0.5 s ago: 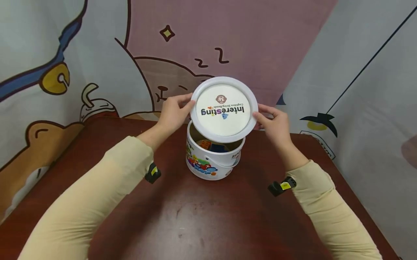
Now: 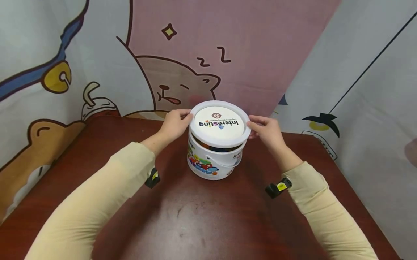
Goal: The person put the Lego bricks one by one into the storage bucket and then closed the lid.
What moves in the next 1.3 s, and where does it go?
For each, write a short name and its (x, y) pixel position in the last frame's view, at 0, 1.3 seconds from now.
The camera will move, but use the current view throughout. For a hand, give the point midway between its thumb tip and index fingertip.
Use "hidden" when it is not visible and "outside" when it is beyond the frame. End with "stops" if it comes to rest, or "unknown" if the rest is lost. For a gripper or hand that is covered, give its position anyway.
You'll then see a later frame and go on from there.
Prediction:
round white bucket lid: (220, 123) (218, 131)
left hand: (197, 112) (195, 123)
right hand: (253, 119) (248, 129)

